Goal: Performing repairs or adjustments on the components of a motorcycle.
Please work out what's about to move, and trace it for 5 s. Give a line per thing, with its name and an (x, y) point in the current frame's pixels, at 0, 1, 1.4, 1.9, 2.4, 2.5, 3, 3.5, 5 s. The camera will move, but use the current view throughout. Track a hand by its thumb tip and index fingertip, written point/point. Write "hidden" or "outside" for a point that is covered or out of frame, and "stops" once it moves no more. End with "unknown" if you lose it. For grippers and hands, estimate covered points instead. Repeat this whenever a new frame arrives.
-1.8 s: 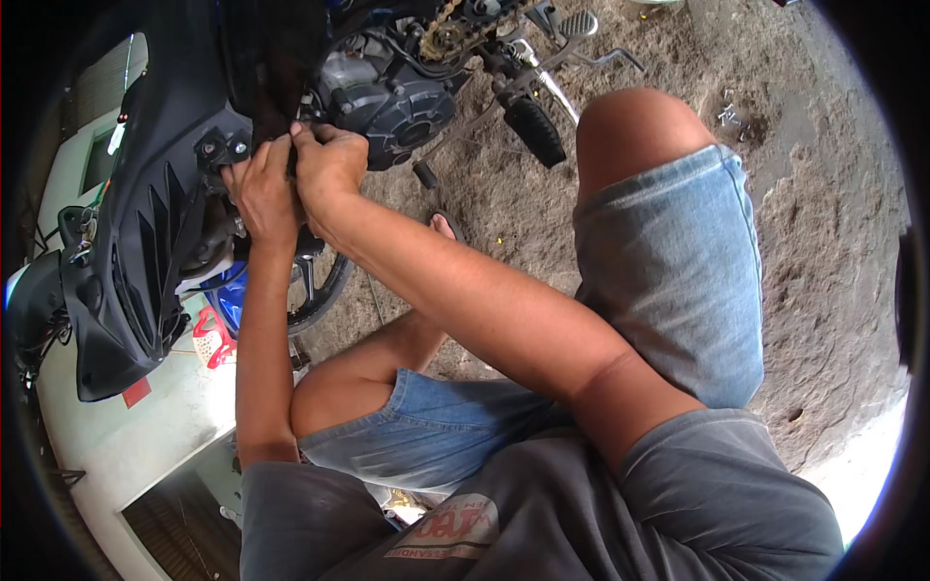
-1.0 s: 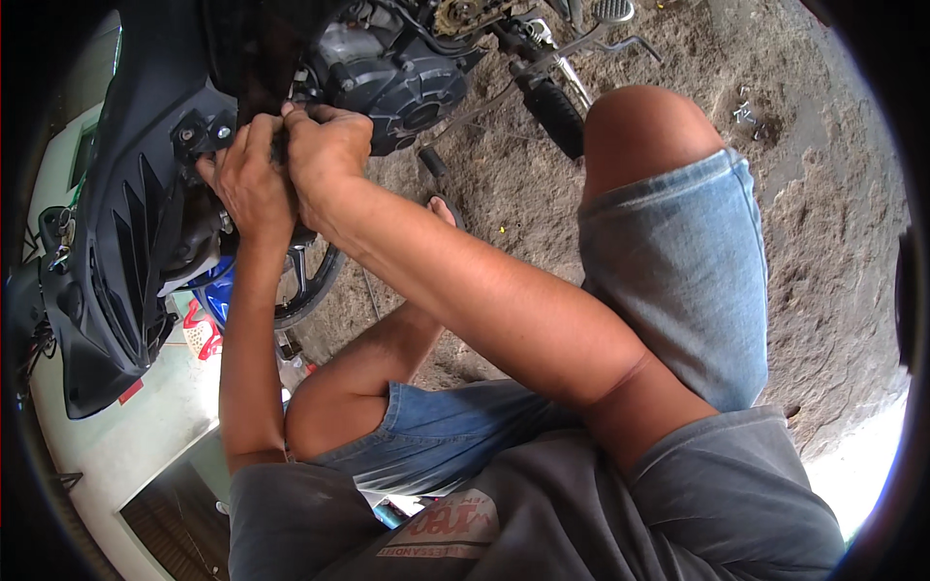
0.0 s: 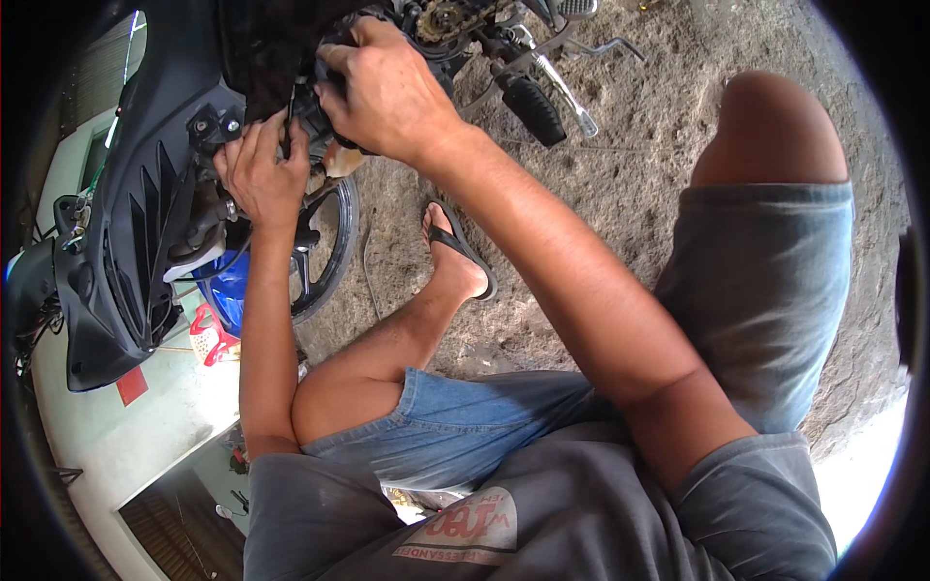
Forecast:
black clutch cable: (289, 116) (294, 110) (291, 112) (294, 125) (296, 106) (297, 102) (299, 96) (306, 99) hidden
left hand: (294, 120)/(285, 115) (302, 106)/(286, 121) (296, 116)/(288, 117) (280, 134)/(286, 114) (298, 114)/(291, 109) (298, 115)/(290, 110) (296, 114)/(286, 113) (297, 105)/(285, 110) (293, 152)/(285, 132)
right hand: (333, 94)/(331, 58) (330, 94)/(320, 58) (308, 178)/(304, 155) (292, 135)/(297, 140) (291, 132)/(299, 138) (295, 127)/(298, 140) (307, 103)/(281, 125) (302, 107)/(284, 142) (327, 173)/(326, 166)

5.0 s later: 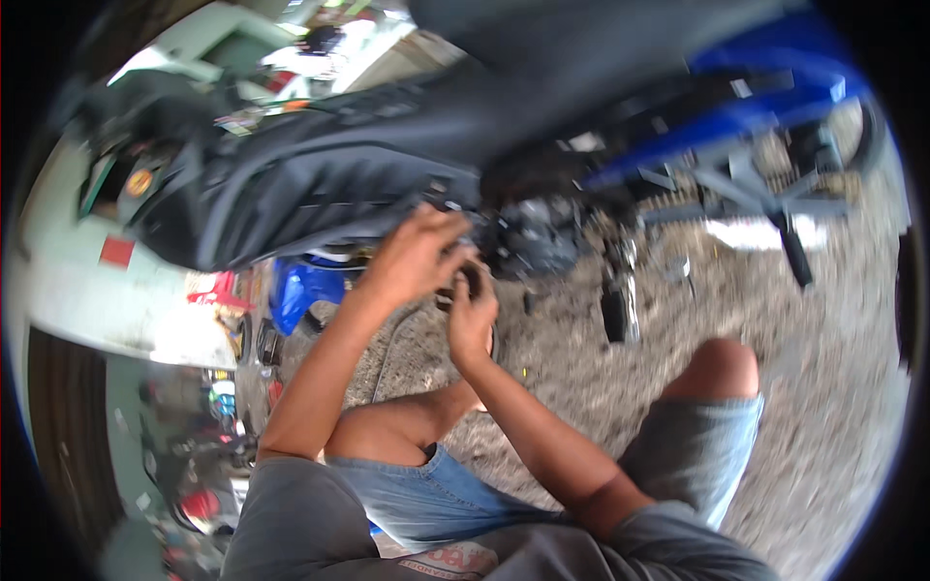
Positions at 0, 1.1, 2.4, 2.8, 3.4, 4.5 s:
black clutch lever: hidden (103, 182) hidden hidden hidden (72, 293)
left hand: (467, 248)/(468, 228) (80, 223)/(128, 70) (83, 166)/(71, 141) (81, 125)/(87, 163) (87, 143)/(75, 192) (67, 341)/(38, 238)
right hand: (463, 270)/(460, 261) (540, 308)/(543, 321) (849, 105)/(848, 116) unknown

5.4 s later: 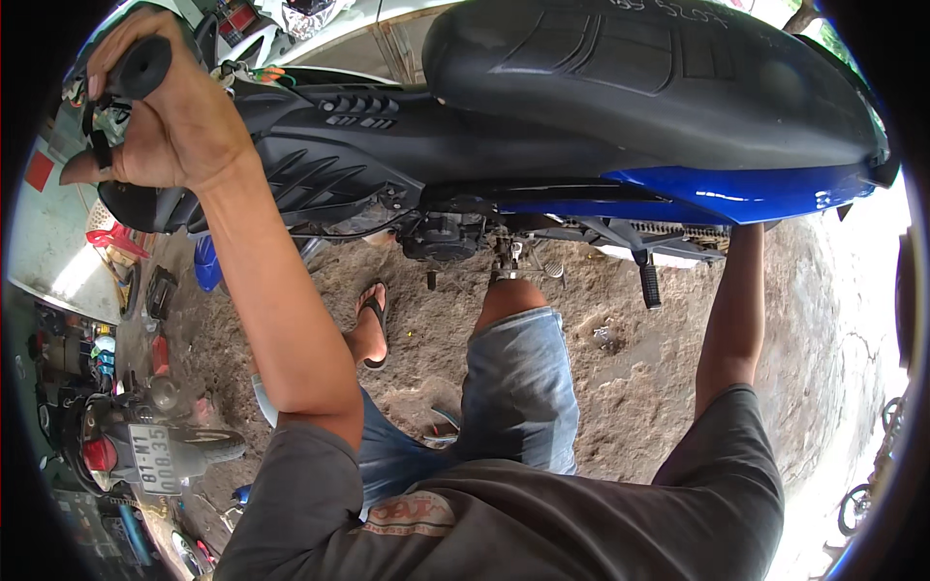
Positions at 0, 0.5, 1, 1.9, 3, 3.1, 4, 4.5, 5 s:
black clutch lever: (94, 138) (99, 130) (107, 133) (96, 148) (102, 143) (99, 141) (104, 133) (101, 139) (105, 163)
left hand: (64, 194)/(93, 86) (77, 171)/(102, 103) (64, 206)/(89, 106) (80, 210)/(100, 96) (70, 201)/(91, 107) (67, 204)/(88, 106) (77, 200)/(96, 94) (72, 201)/(95, 93) (81, 236)/(92, 85)

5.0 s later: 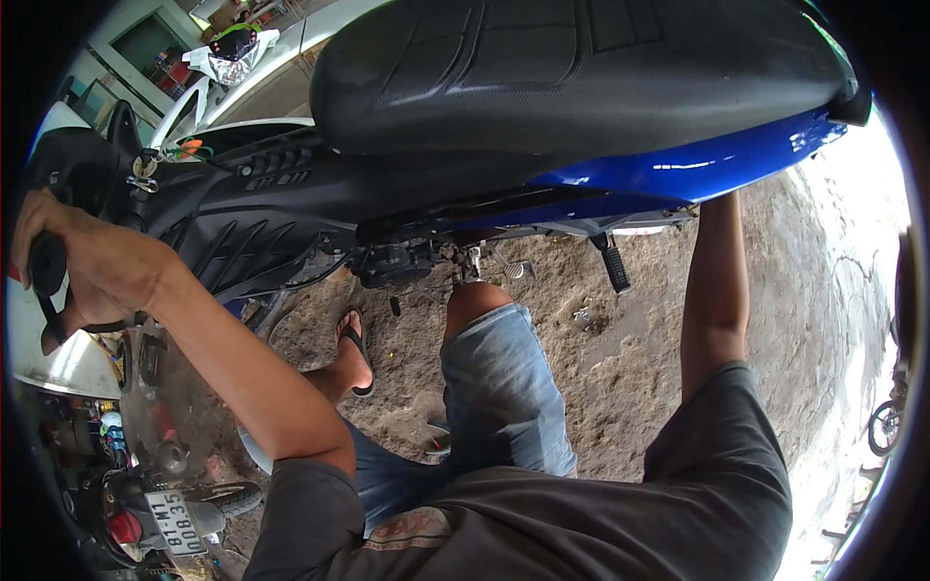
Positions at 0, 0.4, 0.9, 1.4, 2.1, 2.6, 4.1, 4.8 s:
black clutch lever: (49, 312) (51, 333) (27, 303) (34, 292) (40, 302) (59, 157) (73, 135) (70, 148)
motorcycle rear wheel: hidden hidden hidden hidden hidden hidden (656, 173) (694, 171)

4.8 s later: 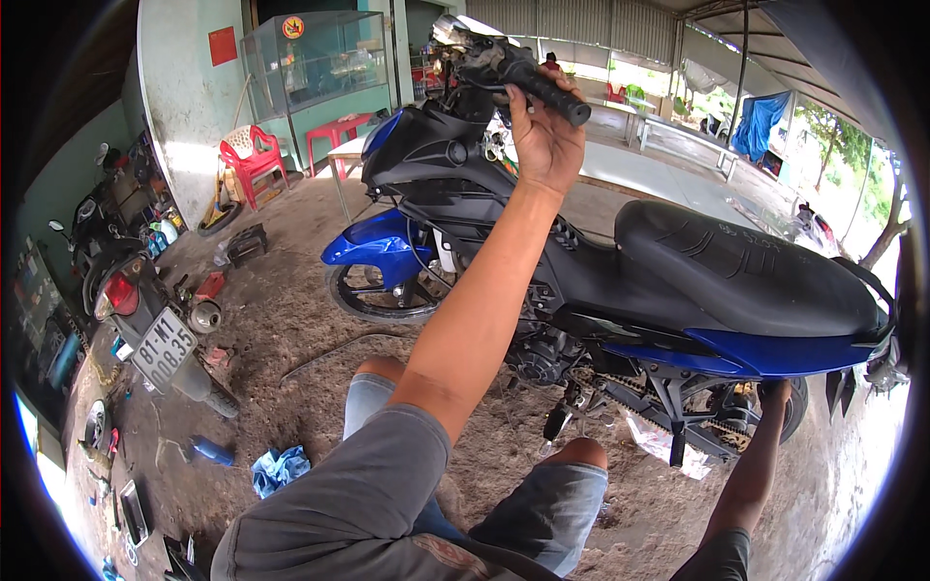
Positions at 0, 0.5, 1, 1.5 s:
black clutch lever: (520, 89) (492, 97) (528, 86) (490, 94)
motorcycle rear wheel: (737, 410) (715, 400) stops
left hand: (513, 88)/(555, 72) (460, 107)/(554, 72) (512, 86)/(553, 75) (473, 100)/(554, 75)
right hand: (782, 359)/(775, 364) (762, 399)/(757, 407) (642, 412)/(645, 404) (602, 410)/(604, 401)

